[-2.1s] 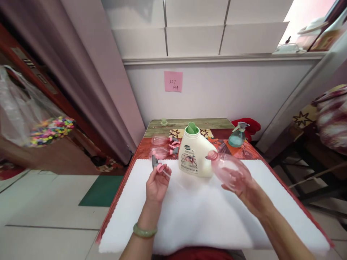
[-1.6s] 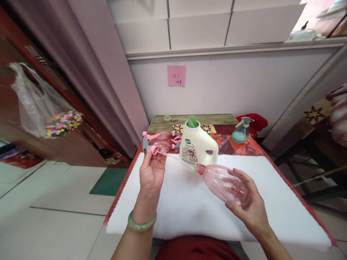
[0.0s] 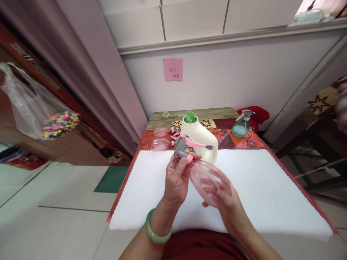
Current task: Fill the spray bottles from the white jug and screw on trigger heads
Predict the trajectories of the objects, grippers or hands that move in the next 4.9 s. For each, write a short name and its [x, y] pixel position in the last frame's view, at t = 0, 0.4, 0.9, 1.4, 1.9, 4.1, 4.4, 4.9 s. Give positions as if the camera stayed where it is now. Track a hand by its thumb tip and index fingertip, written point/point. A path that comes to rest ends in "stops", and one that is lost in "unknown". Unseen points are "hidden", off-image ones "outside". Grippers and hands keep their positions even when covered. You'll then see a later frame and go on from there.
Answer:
clear pink spray bottle: [210, 182] [201, 184] [199, 187] [178, 180] [154, 165] [157, 142] stops
pink and grey trigger head: [183, 149] [177, 148] [174, 148] [152, 160] [170, 157] [173, 143] stops
clear green spray bottle: [241, 129] [241, 129] [241, 129] [241, 129] [241, 129] hidden [274, 135] [245, 216]
pale green and grey trigger head: [247, 114] [247, 114] [247, 114] [247, 114] [247, 114] hidden [333, 90] [239, 153]
left hand: [186, 157]/[191, 155] [179, 156]/[182, 156] [174, 158]/[180, 156] [180, 191]/[171, 165] [153, 171]/[153, 157] [157, 164]/[150, 156] [189, 153]/[186, 145] [210, 157]/[225, 152]
right hand: [214, 186]/[210, 172] [216, 178]/[202, 170] [214, 176]/[187, 192] [200, 174]/[184, 191] [201, 184]/[199, 185] unknown

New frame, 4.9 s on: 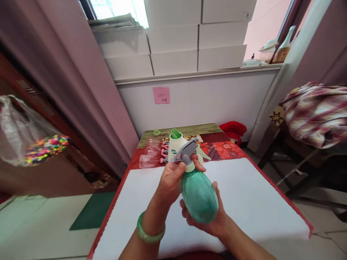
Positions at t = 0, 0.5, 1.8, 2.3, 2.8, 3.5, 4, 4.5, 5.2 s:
clear green spray bottle: [200, 195] [178, 197] [183, 181] [188, 141] [180, 137] [176, 133] [177, 131] [177, 128] [170, 118]
pale green and grey trigger head: [187, 153] [163, 158] [122, 153] [142, 175] stops
left hand: [185, 164]/[198, 160] [170, 165]/[178, 164] [118, 160]/[124, 151] [143, 180]/[144, 174] [145, 179]/[146, 176] stops
right hand: [216, 183]/[183, 198] [199, 191]/[182, 191] [189, 202]/[201, 176] [201, 157]/[216, 136] [196, 149]/[203, 128] [198, 144]/[197, 122] [198, 140]/[193, 119] [196, 138]/[189, 114] [182, 125]/[172, 105]

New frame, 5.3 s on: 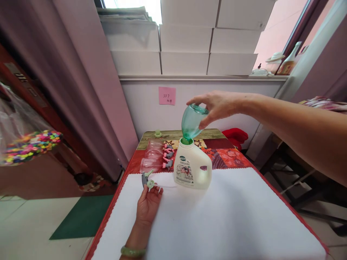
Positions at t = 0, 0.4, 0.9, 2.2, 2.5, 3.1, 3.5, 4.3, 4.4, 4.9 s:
clear green spray bottle: [193, 121] [192, 120] [192, 121] [230, 193] [216, 195] [220, 201] [217, 201] [200, 209] [199, 211] [188, 209]
pale green and grey trigger head: [147, 180] [147, 180] [148, 180] [147, 160] [175, 163] [181, 166] [181, 166] [170, 167] [171, 168] [160, 170]
left hand: [148, 185]/[151, 183] [148, 185]/[151, 183] [148, 185]/[151, 183] [148, 165]/[153, 165] [177, 168]/[178, 165] [188, 173]/[188, 169] [190, 175]/[197, 173] [171, 178]/[180, 174] [170, 179]/[181, 177] [162, 180]/[166, 176]
right hand: [199, 127]/[186, 106] [197, 127]/[184, 106] [197, 127]/[184, 106] [236, 210]/[239, 177] [221, 213]/[228, 179] [213, 216]/[237, 196] [217, 218]/[226, 192] [215, 196]/[190, 210] [211, 192]/[185, 225] [196, 225]/[187, 200]

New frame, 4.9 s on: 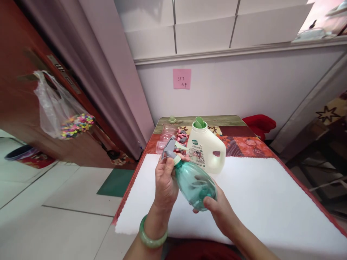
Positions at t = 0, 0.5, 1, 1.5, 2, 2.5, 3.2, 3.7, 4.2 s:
clear green spray bottle: [195, 185] [174, 169] [163, 161] [161, 159] [162, 153] [165, 148] stops
pale green and grey trigger head: [171, 149] [175, 156] [178, 160] [178, 160] [178, 157] [181, 152] stops
right hand: [202, 198]/[195, 178] [198, 191]/[196, 188] [205, 192]/[205, 189] [205, 192]/[204, 189] [204, 192]/[204, 189] [204, 192]/[204, 189] [206, 192]/[205, 190] stops

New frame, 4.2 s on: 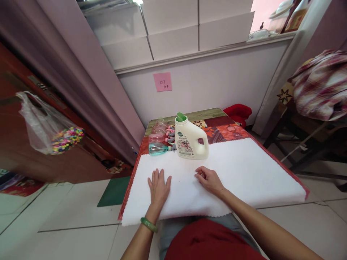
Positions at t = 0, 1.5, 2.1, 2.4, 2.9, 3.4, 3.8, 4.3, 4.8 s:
white jug with green spout: [190, 139] [190, 139] [190, 139] [190, 139] [190, 139] [190, 139] [189, 136] [177, 136] [146, 152]
left hand: [168, 177]/[162, 170] [165, 176]/[161, 169] [166, 175]/[161, 170] [166, 177]/[161, 170] [166, 178]/[162, 170] [167, 170]/[160, 163] [189, 137]/[171, 125] [188, 147]/[183, 145] [142, 160]/[135, 159]
right hand: [197, 175]/[196, 174] [197, 171]/[198, 176] [197, 171]/[199, 176] [198, 171]/[199, 176] [197, 174]/[197, 179] [201, 163]/[200, 164] [202, 137]/[203, 135] [182, 152]/[182, 154] [205, 159]/[203, 160]

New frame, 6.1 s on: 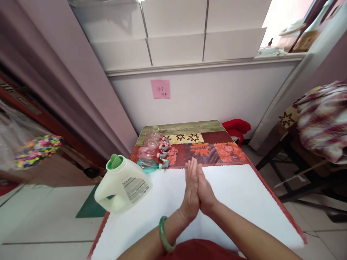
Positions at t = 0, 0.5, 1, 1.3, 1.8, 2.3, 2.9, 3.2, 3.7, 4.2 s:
clear green spray bottle: [147, 166] [147, 166] [147, 166] [147, 166] [147, 166] [146, 166] [186, 175] [188, 179] [186, 178] [185, 183]
pale green and grey trigger head: [164, 165] [164, 165] [164, 165] [164, 165] [164, 165] [166, 164] [178, 160] [183, 163] [186, 159] [191, 162]
left hand: [197, 179]/[196, 161] [183, 147]/[193, 169] [182, 140]/[192, 162] [185, 149]/[193, 166] [170, 177]/[171, 166] [162, 167]/[165, 164] [182, 168]/[182, 163] [188, 171]/[184, 166] [196, 180]/[180, 171] [193, 181]/[182, 167]
right hand: [198, 166]/[188, 159] [205, 145]/[199, 164] [201, 140]/[197, 161] [201, 146]/[197, 159] [201, 178]/[201, 177] [200, 177]/[201, 178] [201, 176]/[201, 176] [202, 176]/[202, 175] [201, 177]/[201, 178] [183, 170]/[185, 163]

